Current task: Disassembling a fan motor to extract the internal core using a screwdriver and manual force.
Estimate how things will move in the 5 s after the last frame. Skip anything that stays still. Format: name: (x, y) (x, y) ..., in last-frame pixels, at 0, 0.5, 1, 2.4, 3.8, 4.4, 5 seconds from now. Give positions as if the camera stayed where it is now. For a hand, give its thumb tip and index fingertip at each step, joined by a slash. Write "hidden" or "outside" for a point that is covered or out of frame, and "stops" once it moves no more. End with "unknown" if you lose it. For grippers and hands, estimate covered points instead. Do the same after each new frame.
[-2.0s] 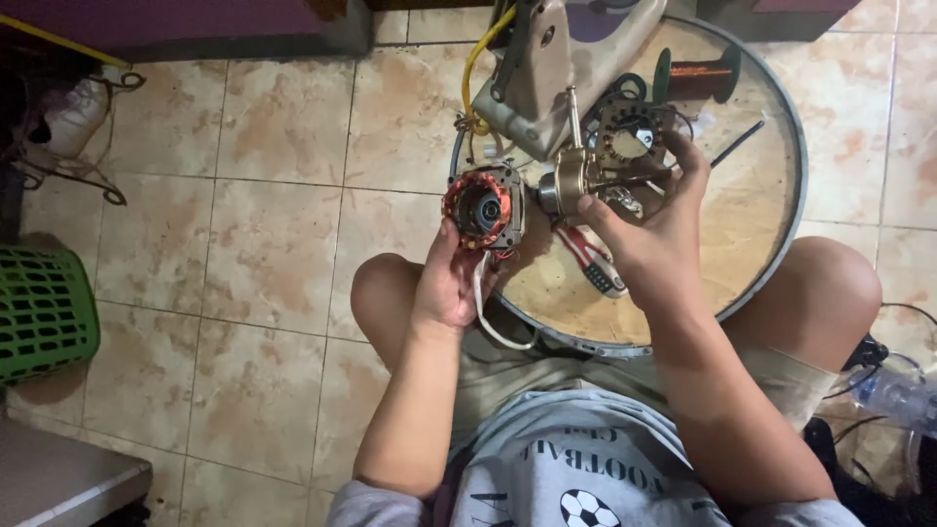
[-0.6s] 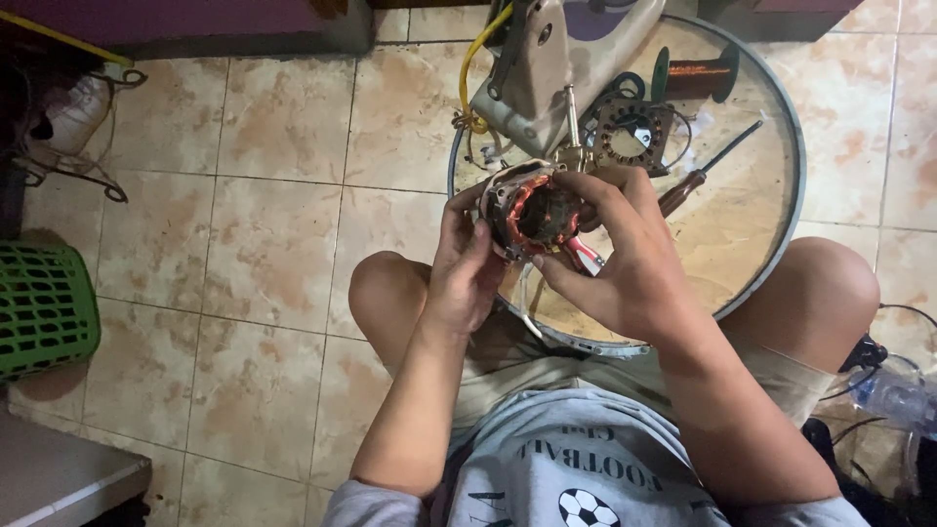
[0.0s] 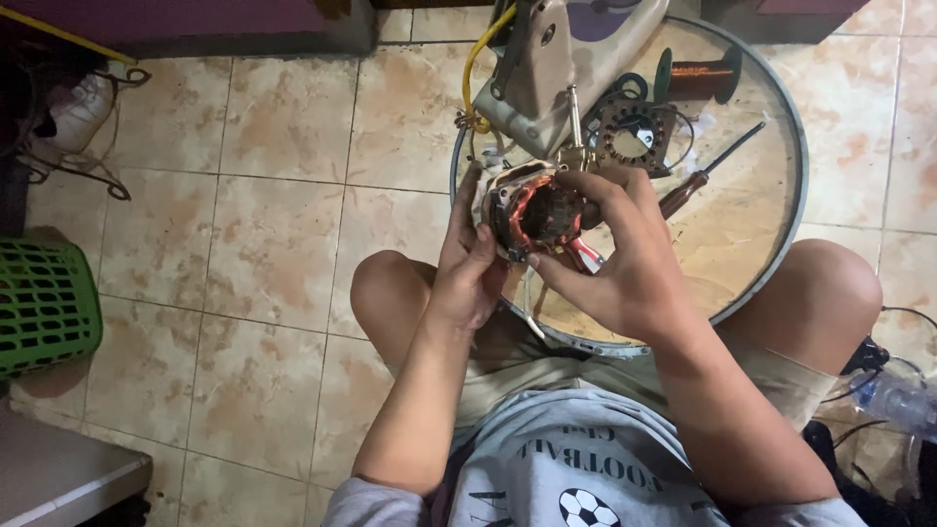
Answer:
copper-wound stator with rear motor housing: (530, 211) (520, 221) (501, 218) (491, 218) stops
gold motor cover with rotor shaft: (577, 158) (577, 158) (577, 158) (587, 175) (571, 222) (549, 222) (516, 231)
left hand: (485, 231)/(477, 171) (470, 235)/(490, 167) (475, 242)/(480, 193) (474, 235)/(465, 194) (514, 250)/(469, 170) stops
right hand: (535, 257)/(562, 168) (528, 271)/(545, 187) (565, 240)/(596, 156) (582, 199)/(624, 172) (556, 274)/(616, 213) (540, 278)/(586, 215) (534, 275)/(577, 217)

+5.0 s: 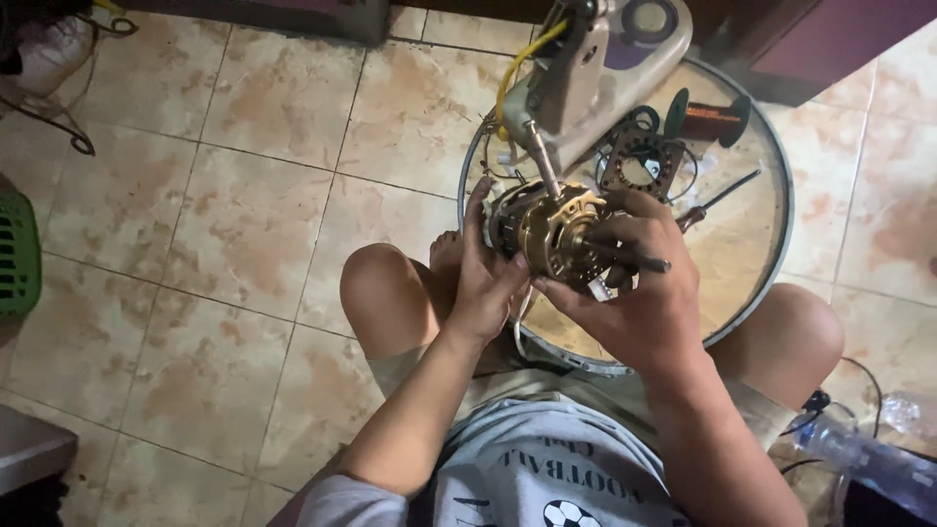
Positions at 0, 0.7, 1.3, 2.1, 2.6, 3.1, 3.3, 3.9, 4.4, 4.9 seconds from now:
copper-wound stator with rear motor housing: (509, 221) (510, 224) (534, 227) (527, 241) (519, 241) (536, 242) (544, 245) (560, 235) (573, 234) (529, 237)
gold motor cover with rotor shaft: (568, 237) (560, 236) (590, 216) (580, 238) (569, 245) (594, 240) (600, 239) (621, 228) (634, 226) (588, 243)
left hand: (529, 259)/(486, 182) (526, 258)/(494, 189) (523, 255)/(510, 200) (540, 280)/(527, 214) (531, 287)/(531, 211) (555, 301)/(530, 208) (581, 305)/(535, 208) (609, 288)/(545, 208) (614, 285)/(538, 198) (564, 290)/(528, 195)
right hand: (548, 286)/(600, 233) (540, 283)/(597, 205) (590, 260)/(624, 193) (574, 291)/(609, 198) (554, 296)/(597, 196) (575, 295)/(621, 196) (568, 298)/(626, 195) (595, 271)/(627, 188) (617, 268)/(637, 183) (544, 303)/(618, 194)

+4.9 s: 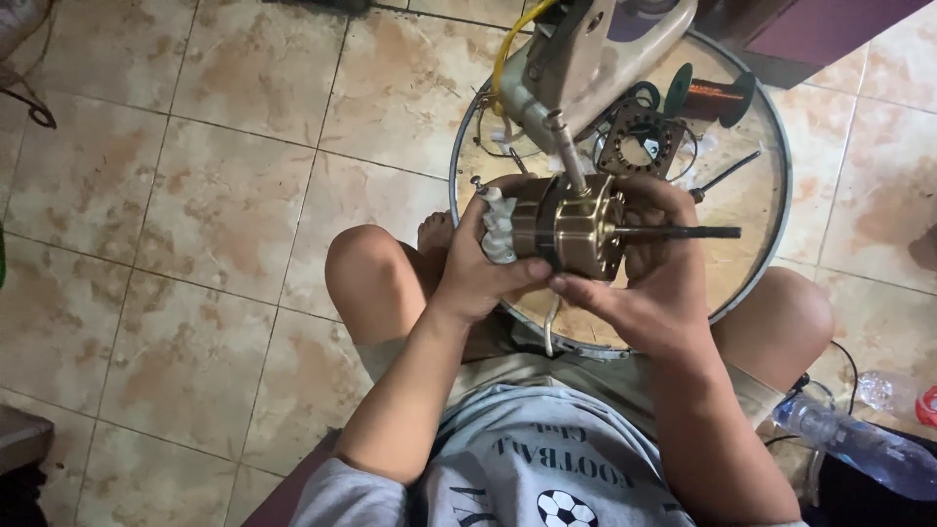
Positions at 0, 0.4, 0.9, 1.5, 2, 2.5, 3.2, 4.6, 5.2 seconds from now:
copper-wound stator with rear motor housing: (529, 222) (516, 226) (497, 226) hidden hidden (502, 203) (544, 204) hidden hidden
gold motor cover with rotor shaft: (590, 230) (574, 239) (538, 230) (552, 231) (553, 229) (483, 237) (536, 250) (500, 215) (515, 230)
left hand: (564, 278)/(526, 178) (525, 276)/(523, 186) (478, 250)/(506, 206) (486, 255)/(494, 200) (523, 276)/(495, 186) (468, 266)/(482, 241) (517, 265)/(518, 199) (484, 188)/(502, 194) (511, 213)/(501, 194)
right hand: (543, 291)/(624, 179) (546, 289)/(613, 191) (524, 294)/(589, 192) (531, 276)/(605, 196) (538, 249)/(611, 189) (549, 304)/(610, 175) (544, 290)/(593, 202) (647, 208)/(648, 192) (610, 206)/(614, 194)

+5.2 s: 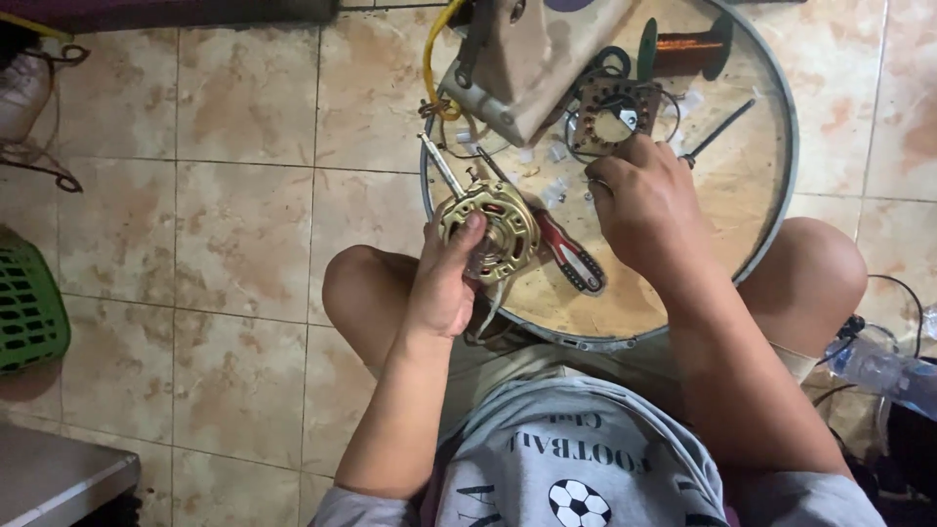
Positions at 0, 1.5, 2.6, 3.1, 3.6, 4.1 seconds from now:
gold motor cover with rotor shaft: (489, 233) (503, 240) (511, 241) (514, 252) (519, 260) (508, 257)
small silver screw: hidden (544, 201) (530, 199) (538, 218) (548, 225) (552, 215)
left hand: (478, 218)/(471, 197) (512, 235)/(490, 193) (518, 234)/(495, 191) (526, 259)/(500, 203) (524, 268)/(506, 203) (512, 264)/(502, 197)
right hand: (591, 186)/(594, 172) (555, 198)/(552, 175) (563, 197)/(537, 202) (551, 220)/(546, 209) (551, 231)/(547, 215) (567, 216)/(551, 199)

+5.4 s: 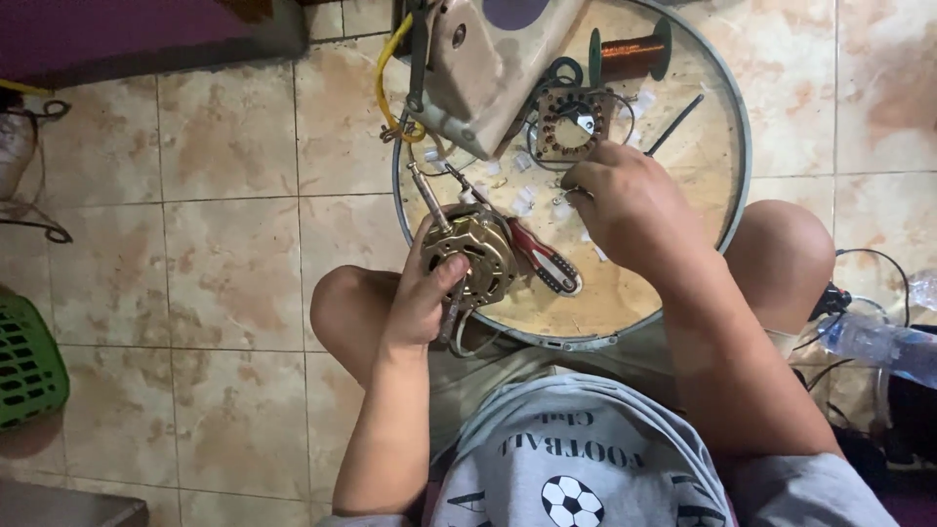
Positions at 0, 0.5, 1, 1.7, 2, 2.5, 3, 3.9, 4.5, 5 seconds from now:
left hand: (464, 260)/(455, 205) (471, 263)/(465, 211) (484, 256)/(460, 208) (477, 242)/(461, 197) (473, 241)/(463, 203) (471, 242)/(463, 202) (472, 244)/(453, 205) (462, 242)/(433, 205) (465, 245)/(441, 205) (461, 254)/(458, 208)
right hand: (570, 202)/(573, 183) (567, 199)/(576, 191) (570, 192)/(584, 190) (543, 281)/(538, 256) (529, 279)/(521, 265) (524, 274)/(523, 256) (524, 271)/(521, 257) (521, 279)/(524, 236) (581, 217)/(580, 180) (576, 197)/(582, 190)

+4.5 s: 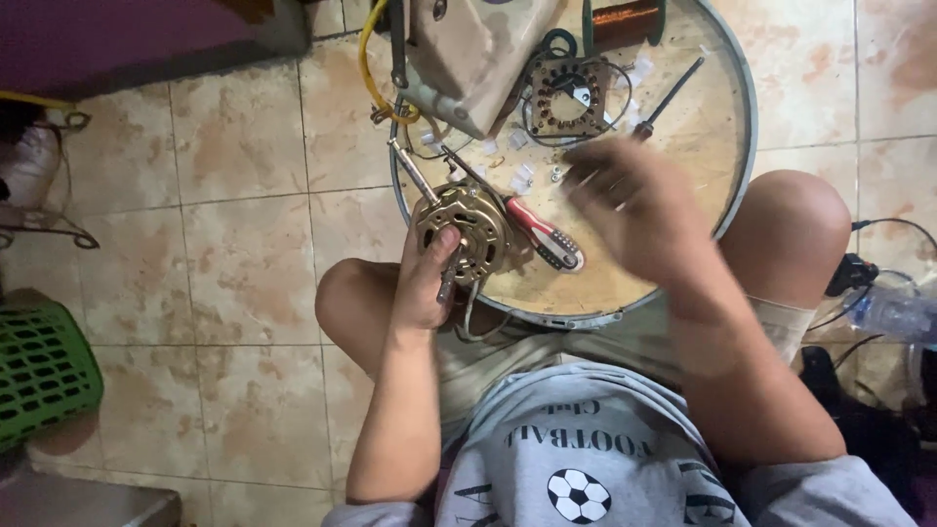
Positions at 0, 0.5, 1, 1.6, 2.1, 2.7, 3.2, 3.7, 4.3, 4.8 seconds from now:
gold motor cover with rotor shaft: (461, 234) (461, 234) (470, 235) (485, 245) (480, 244) (486, 247) (479, 240) (485, 246) (457, 235) (464, 231)
small silver screw: (574, 172) (571, 172) (548, 154) hidden hidden hidden hidden hidden hidden hidden
left hand: (457, 228)/(435, 190) (452, 236)/(449, 191) (473, 237)/(448, 186) (497, 239)/(467, 189) (494, 239)/(466, 192) (505, 242)/(467, 187) (496, 247)/(461, 193) (508, 259)/(448, 193) (450, 231)/(433, 177) (448, 227)/(442, 183)
right hand: (572, 193)/(570, 156) (572, 176)/(578, 169) (560, 174)/(552, 150) (451, 238)/(426, 233) (475, 226)/(462, 225) (480, 208)/(477, 216) (426, 232)/(417, 210) (504, 284)/(508, 188) (504, 277)/(499, 196) (493, 281)/(503, 182)

